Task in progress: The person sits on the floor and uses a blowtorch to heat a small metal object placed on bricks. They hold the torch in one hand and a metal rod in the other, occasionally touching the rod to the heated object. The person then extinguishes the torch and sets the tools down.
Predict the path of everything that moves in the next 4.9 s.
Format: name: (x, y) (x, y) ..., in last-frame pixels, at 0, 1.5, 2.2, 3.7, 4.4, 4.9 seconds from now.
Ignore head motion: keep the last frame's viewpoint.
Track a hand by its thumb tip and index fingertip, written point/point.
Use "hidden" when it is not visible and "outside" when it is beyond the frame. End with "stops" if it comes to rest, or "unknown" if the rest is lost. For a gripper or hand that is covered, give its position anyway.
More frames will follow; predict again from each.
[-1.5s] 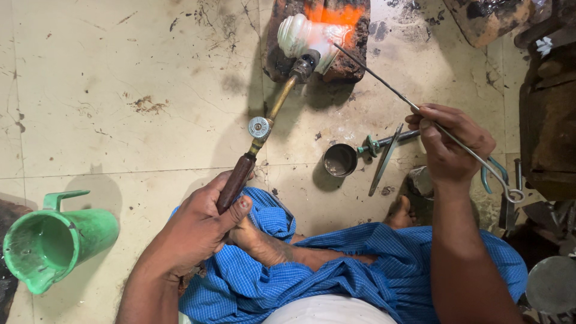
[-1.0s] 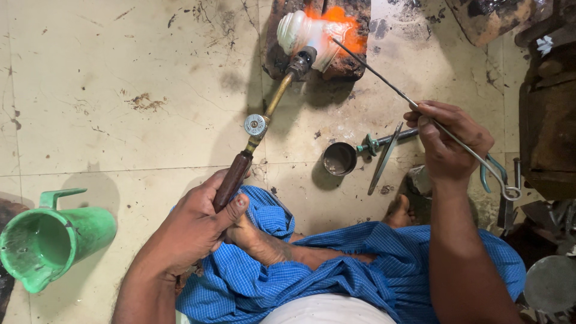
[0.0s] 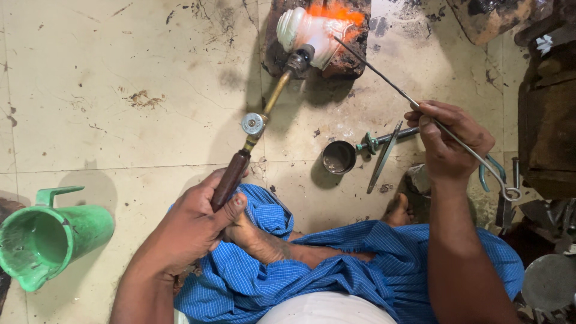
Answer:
brass blowtorch with brown handle: (256, 126) (262, 123) (263, 124) (259, 124) (259, 123) (217, 99)
thin metal rod with looped end: (427, 114) (427, 109) (428, 107) (429, 110) (438, 105) (420, 221)
left hand: (251, 198)/(249, 173) (257, 193)/(253, 168) (254, 196)/(253, 172) (247, 197)/(246, 175) (249, 195)/(250, 174) (216, 174)/(224, 157)
right hand: (427, 118)/(425, 105) (428, 113)/(426, 102) (428, 110)/(428, 100) (429, 113)/(427, 102) (439, 108)/(438, 99) (390, 192)/(388, 184)

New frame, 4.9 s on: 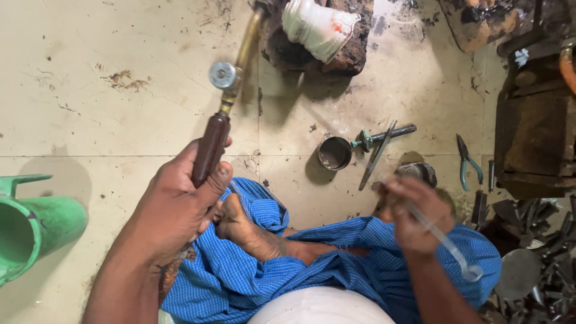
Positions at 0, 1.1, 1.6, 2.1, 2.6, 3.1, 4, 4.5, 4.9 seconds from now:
brass blowtorch with brown handle: (231, 86) (260, 150) (225, 116) (209, 108) (259, 144) (253, 140) (254, 141) (257, 136) (262, 137)
thin metal rod with looped end: (421, 219) (317, 209) (320, 207) (336, 209) (330, 209) (317, 212) (316, 207) (315, 200) (315, 200)
long metal tweezers: (377, 156) (377, 156) (377, 156) (377, 156) (377, 156) (377, 156) (377, 156) (377, 156) (386, 140)
left hand: (229, 166)/(231, 149) (240, 206)/(227, 172) (234, 184)/(221, 163) (232, 188)/(224, 166) (260, 214)/(249, 193) (257, 204)/(245, 186) (258, 204)/(252, 195) (260, 196)/(256, 189) (265, 195)/(258, 186)
right hand: (392, 191)/(390, 183) (319, 213)/(313, 204) (321, 216)/(314, 203) (330, 218)/(325, 201) (326, 219)/(319, 201) (315, 229)/(309, 210) (319, 230)/(307, 207) (379, 170)/(384, 145) (362, 165)/(384, 128)

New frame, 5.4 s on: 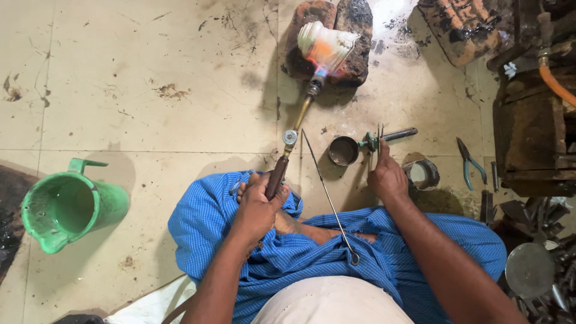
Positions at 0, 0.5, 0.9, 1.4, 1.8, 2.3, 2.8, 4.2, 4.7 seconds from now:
brass blowtorch with brown handle: (291, 139) (271, 134) (279, 134) (278, 134) (279, 134) (278, 134) (278, 132) (264, 131) (273, 135)
long metal tweezers: (378, 151) (378, 151) (378, 151) (379, 150) (378, 150) (379, 150) (379, 149) (382, 127) (361, 86)
left hand: (290, 187)/(281, 178) (281, 179)/(277, 180) (286, 180)/(279, 177) (283, 180)/(279, 180) (285, 181)/(277, 175) (285, 180)/(277, 177) (282, 179)/(279, 177) (271, 179)/(275, 165) (279, 182)/(274, 169)
right hand: (376, 172)/(386, 137) (376, 172)/(387, 144) (375, 171)/(385, 146) (375, 164)/(385, 146) (375, 165)/(385, 145) (375, 166)/(386, 146) (377, 163)/(385, 144) (383, 139)/(387, 128) (367, 98)/(367, 87)

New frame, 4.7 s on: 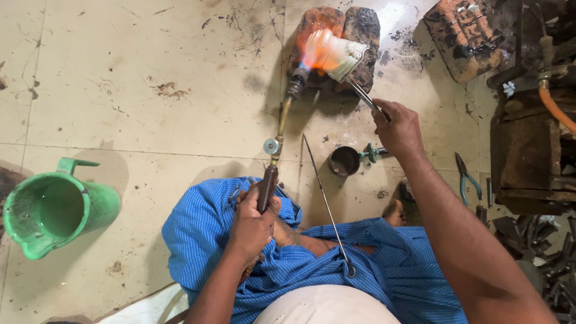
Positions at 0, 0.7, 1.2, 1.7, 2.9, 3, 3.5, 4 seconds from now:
brass blowtorch with brown handle: (276, 147) (273, 147) (289, 144) (296, 147) (298, 129) (296, 130) (296, 129) (302, 111)
long metal tweezers: (367, 100) (369, 91) (372, 91) (377, 115) (353, 98) (355, 101) (362, 105) (372, 161)
small silvery-white metal vessel: (337, 54) (349, 58) (358, 62) (359, 62) (359, 61) (359, 62) (355, 67) (357, 71)
left hand: (281, 196)/(275, 181) (278, 196)/(278, 184) (288, 193)/(282, 183) (293, 196)/(285, 182) (294, 178)/(292, 178) (295, 178)/(293, 178) (294, 179)/(291, 170) (300, 160)/(298, 157)
right hand: (373, 112)/(373, 101) (374, 102)/(371, 99) (373, 100)/(370, 99) (381, 126)/(377, 126) (355, 109)/(353, 106) (357, 108)/(355, 104) (366, 117)/(364, 113) (376, 174)/(375, 168)

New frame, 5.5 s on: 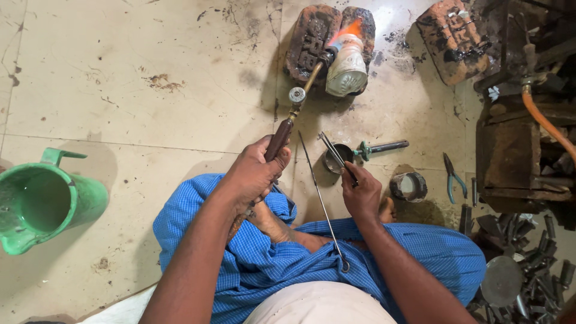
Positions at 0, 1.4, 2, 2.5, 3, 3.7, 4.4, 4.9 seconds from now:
brass blowtorch with brown handle: (298, 100) (299, 103) (299, 105) (300, 105) (299, 102) (305, 100) (309, 103) (323, 146)
left hand: (294, 148)/(291, 147) (295, 153)/(289, 150) (295, 155)/(290, 150) (296, 154)/(290, 151) (296, 152)/(290, 148) (301, 149)/(294, 147) (302, 154)/(295, 149) (312, 195)/(298, 172)

